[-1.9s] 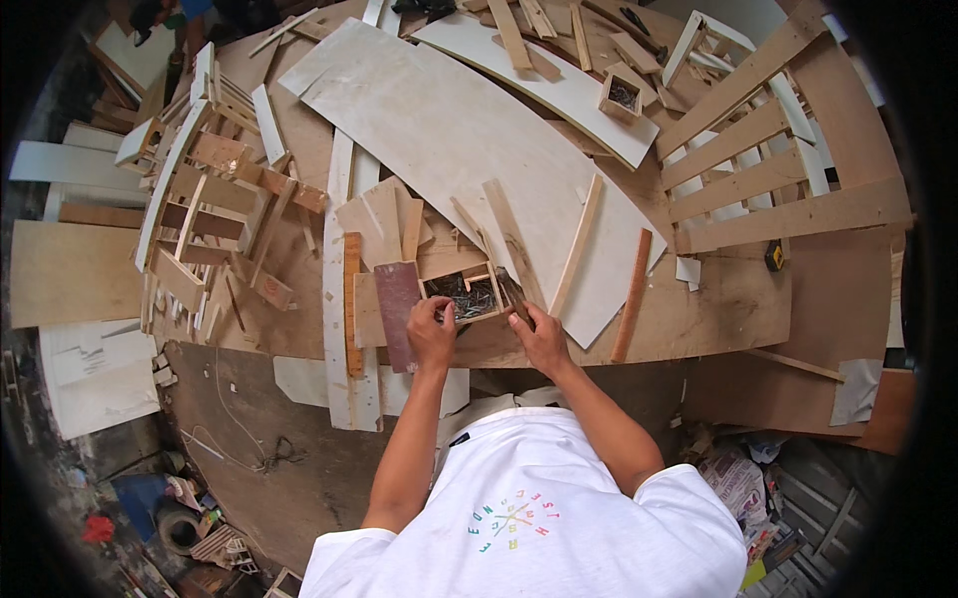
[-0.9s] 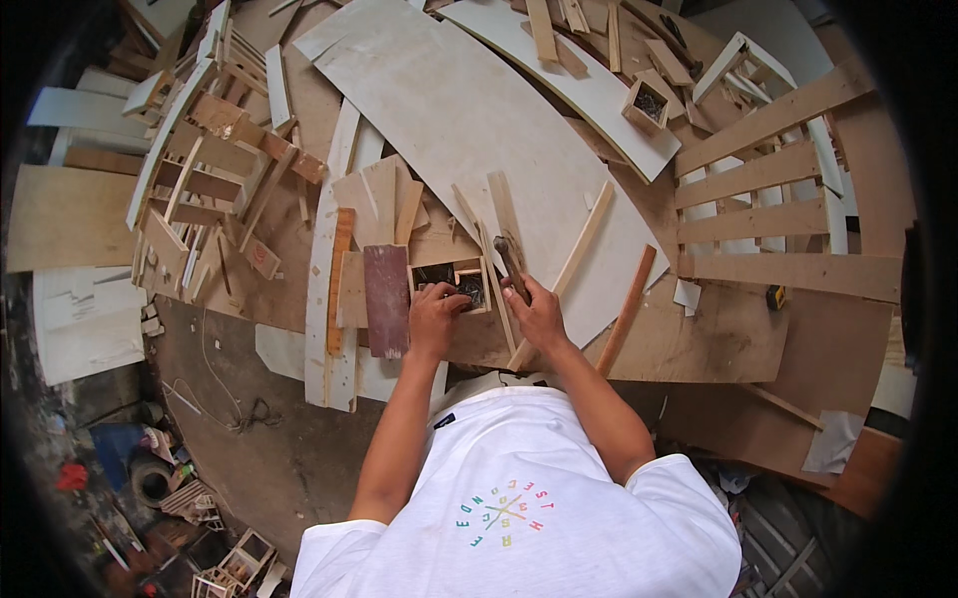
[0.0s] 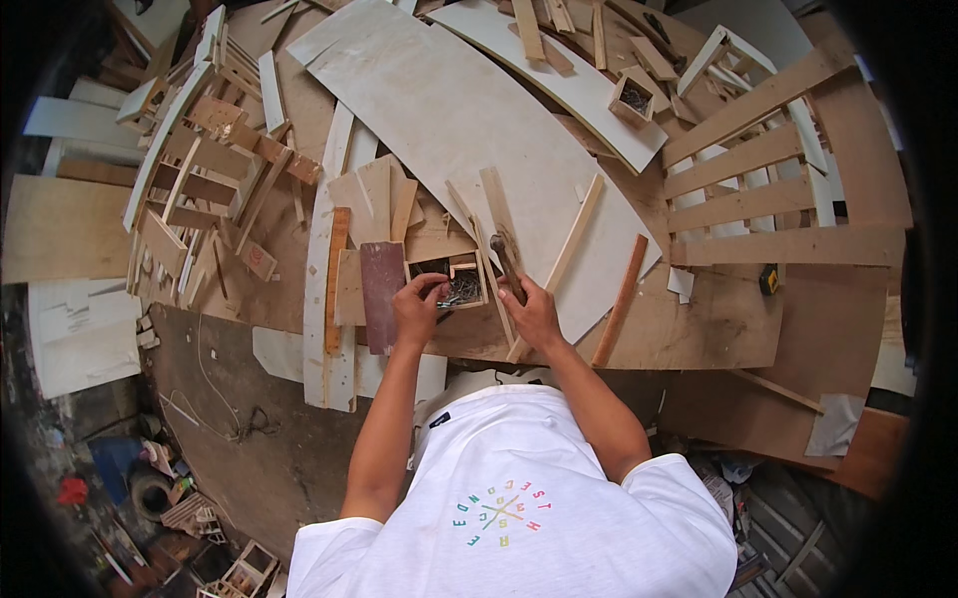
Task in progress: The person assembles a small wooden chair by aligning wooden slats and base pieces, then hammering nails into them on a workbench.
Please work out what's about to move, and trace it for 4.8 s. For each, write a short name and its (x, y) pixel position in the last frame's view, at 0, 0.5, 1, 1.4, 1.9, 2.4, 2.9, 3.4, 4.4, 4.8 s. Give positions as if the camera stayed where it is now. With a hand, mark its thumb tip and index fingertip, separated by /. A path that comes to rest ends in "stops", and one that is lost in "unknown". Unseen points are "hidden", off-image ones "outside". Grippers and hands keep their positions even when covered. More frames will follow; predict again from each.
claw hammer with wooden handle: (509, 271) (479, 266) (484, 268) (465, 284) (513, 281) (498, 277) (500, 278) (470, 303) (493, 349) (514, 306)
left hand: (446, 284)/(444, 277) (445, 290)/(443, 281) (434, 289)/(432, 282) (432, 303)/(431, 295) (448, 296)/(449, 288) (452, 293)/(450, 289) (435, 279)/(436, 265) (405, 303)/(406, 295) (431, 303)/(435, 294) (454, 292)/(453, 284)
right hand: (502, 292)/(507, 283) (461, 292)/(472, 279) (466, 294)/(479, 279) (445, 309)/(456, 298) (495, 298)/(503, 292) (484, 298)/(492, 288) (482, 299)/(490, 291) (451, 313)/(456, 308) (475, 359)/(477, 355) (503, 322)/(506, 317)

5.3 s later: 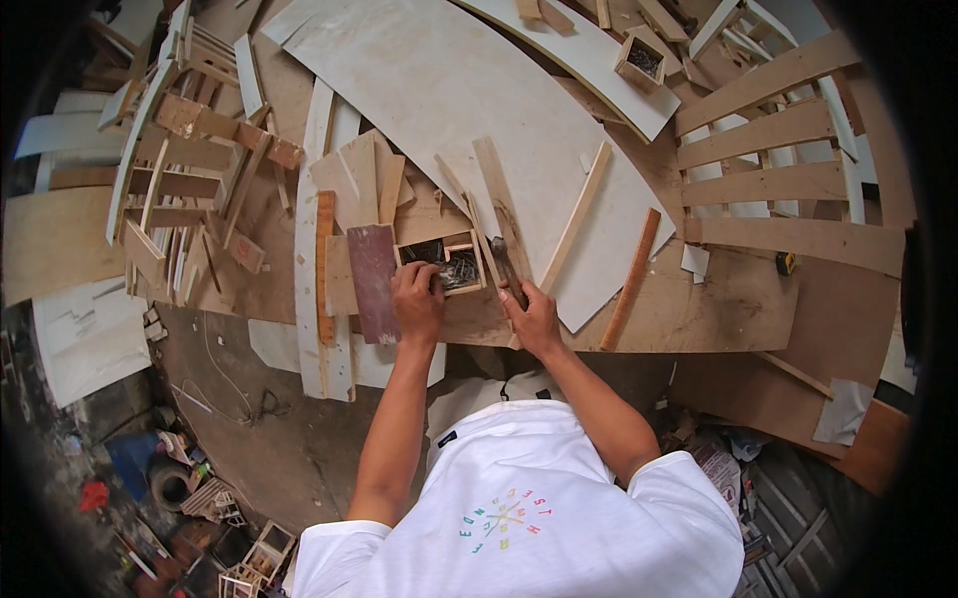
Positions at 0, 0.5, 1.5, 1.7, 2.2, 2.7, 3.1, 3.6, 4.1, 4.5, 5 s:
claw hammer with wooden handle: (509, 274) (519, 269) (512, 258) (512, 256) (510, 252) stops
small wooden block: (460, 248) (460, 248) (460, 248) (460, 248) (453, 254) (447, 254) (441, 244) stops
right hand: (504, 293)/(505, 288) (514, 289)/(515, 283) (508, 279)/(510, 272) (508, 277)/(510, 271) stops

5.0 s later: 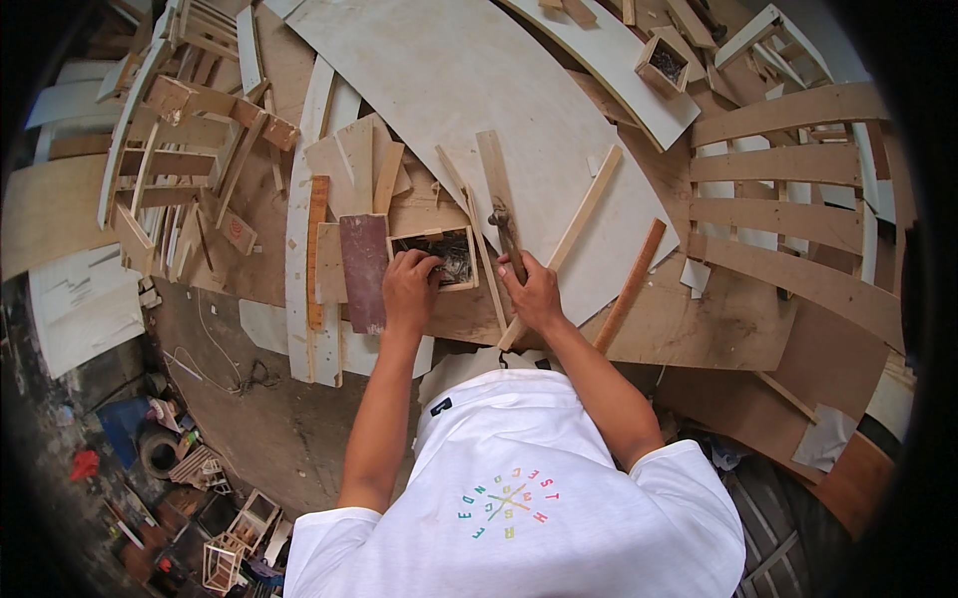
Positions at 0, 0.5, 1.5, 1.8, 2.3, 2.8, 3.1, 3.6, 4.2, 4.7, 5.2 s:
claw hammer with wooden handle: (510, 245) (510, 245) (514, 239) (492, 235) (462, 245) (471, 262) (424, 308) (395, 344) (311, 337) (255, 293) (260, 289)
small metal nails: hidden hidden (433, 267) (438, 264) (422, 289) (344, 322) hidden hidden hidden hidden hidden
left hand: (438, 275)/(439, 262) (441, 270)/(437, 262) (445, 259)/(440, 258) (431, 259)/(433, 259) (407, 290)/(415, 288) (354, 316)/(353, 318) (333, 337)/(330, 333) (309, 332)/(307, 328) (257, 306)/(256, 297) (228, 221)/(225, 216) (233, 218)/(231, 212)
right hand: (503, 268)/(506, 262) (502, 266)/(505, 261) (503, 262)/(507, 257) (467, 269)/(475, 252) (434, 287)/(441, 267) (450, 279)/(461, 262) (405, 318)/(414, 307) (378, 356)/(386, 344) (301, 355)/(307, 343) (244, 310)/(253, 302) (247, 301)/(256, 295)

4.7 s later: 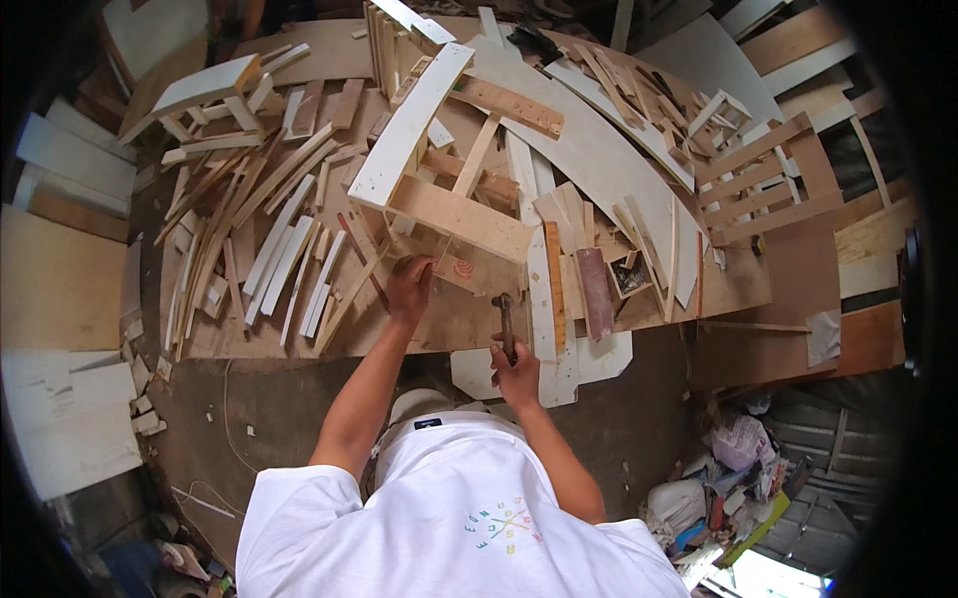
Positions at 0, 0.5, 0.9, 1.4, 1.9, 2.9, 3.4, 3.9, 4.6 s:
claw hammer with wooden handle: (506, 326) (512, 321) (511, 308) (508, 312) (459, 289) stops
left hand: (431, 267)/(432, 261) (429, 267)/(430, 259) (431, 266)/(432, 259) (432, 271)/(432, 264) (432, 270)/(429, 256) (436, 274)/(434, 251) (443, 267)/(447, 243) stops
right hand: (494, 347)/(494, 341) (496, 337)/(496, 333) (496, 323)/(497, 319) (493, 317)/(494, 314) (459, 304)/(465, 275) stops

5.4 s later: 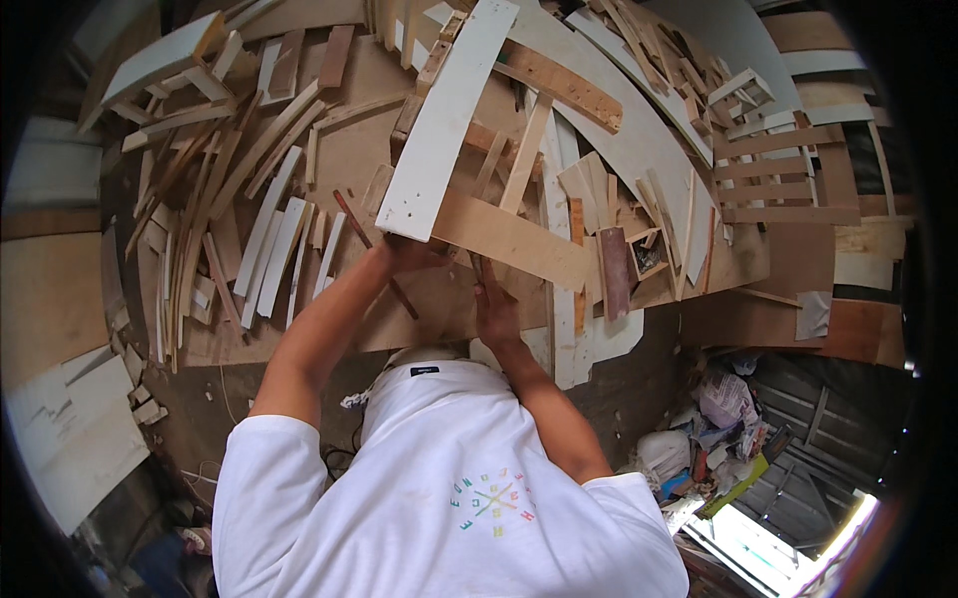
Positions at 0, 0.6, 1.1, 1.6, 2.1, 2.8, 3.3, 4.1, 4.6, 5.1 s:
claw hammer with wooden handle: (477, 269) (476, 268) (472, 267) (469, 271) (524, 289) (527, 305) (622, 290) (636, 250) (632, 278) (598, 296)
left hand: (448, 256)/(453, 221) (444, 267)/(450, 224) (439, 269)/(455, 224) (438, 269)/(450, 232) (469, 216)/(465, 195) (454, 214)/(452, 196) (566, 313)/(565, 299) (628, 275)/(629, 264) (571, 314)/(572, 305) (562, 354)/(563, 345)
right hand: (475, 291)/(482, 258) (473, 289)/(478, 257) (472, 288)/(477, 256) (472, 295)/(480, 264) (520, 305)/(531, 282) (528, 325)/(537, 300) (608, 296)/(611, 301) (632, 267)/(642, 259) (624, 293)/(628, 291) (596, 312)/(603, 305)

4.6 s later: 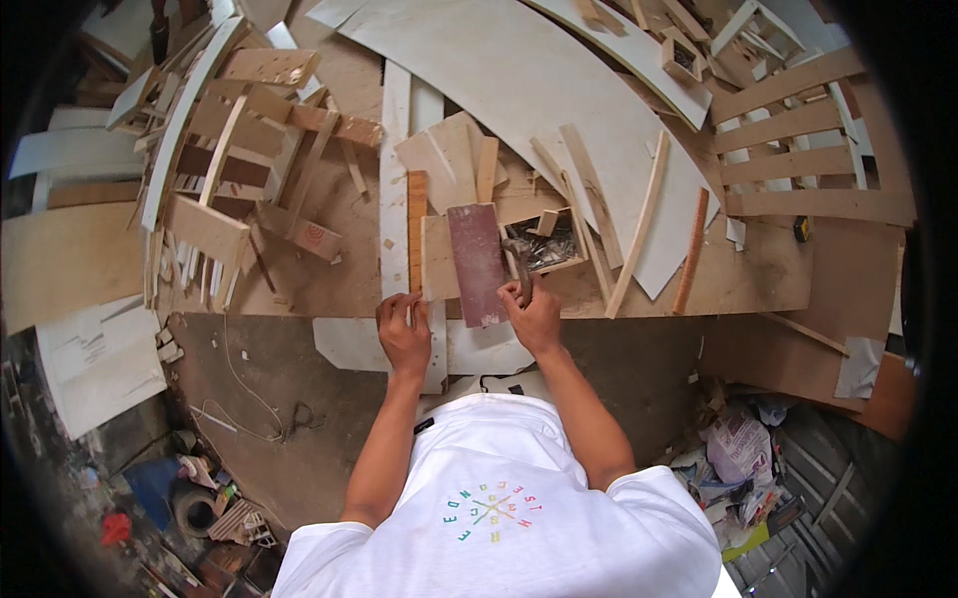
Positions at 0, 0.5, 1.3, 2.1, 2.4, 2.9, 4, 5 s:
claw hammer with wooden handle: (522, 271) (466, 290) (441, 291) (394, 217) (398, 226) (394, 217) (348, 128) (354, 126)
left hand: (419, 306)/(418, 296) (424, 352)/(422, 342) (404, 330)/(405, 324) (326, 188)/(329, 184) (337, 118)/(338, 112) (351, 125)/(349, 121) (353, 129)/(346, 120) (352, 127)/(340, 113)
right hand: (503, 290)/(515, 288) (460, 310)/(475, 303) (424, 317)/(440, 309) (362, 235)/(375, 241) (370, 240)/(380, 247) (368, 232)/(377, 237) (348, 139)/(351, 115) (351, 132)/(356, 111)

